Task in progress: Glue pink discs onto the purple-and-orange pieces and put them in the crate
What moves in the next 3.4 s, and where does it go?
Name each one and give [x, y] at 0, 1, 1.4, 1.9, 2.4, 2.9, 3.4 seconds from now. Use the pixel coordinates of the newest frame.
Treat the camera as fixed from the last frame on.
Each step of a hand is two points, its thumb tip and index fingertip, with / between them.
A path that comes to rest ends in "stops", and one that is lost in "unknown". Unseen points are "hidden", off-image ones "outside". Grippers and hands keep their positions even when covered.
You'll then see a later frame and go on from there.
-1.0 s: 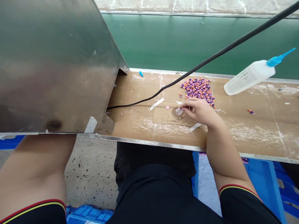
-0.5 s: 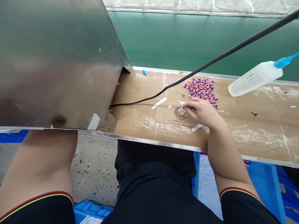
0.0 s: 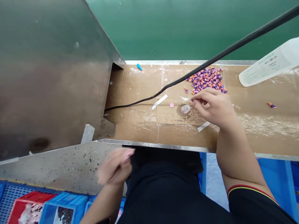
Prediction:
purple-and-orange piece: [192, 101] [184, 101] [187, 102] [177, 103] stops
small pink disc: hidden [179, 101] [178, 105] [174, 102] stops
right hand: [193, 101]/[190, 103] [185, 102]/[184, 102] [186, 101]/[186, 101] [177, 106]/[177, 105] [177, 105]/[176, 106] [177, 108]/[176, 108] [176, 108]/[174, 105]

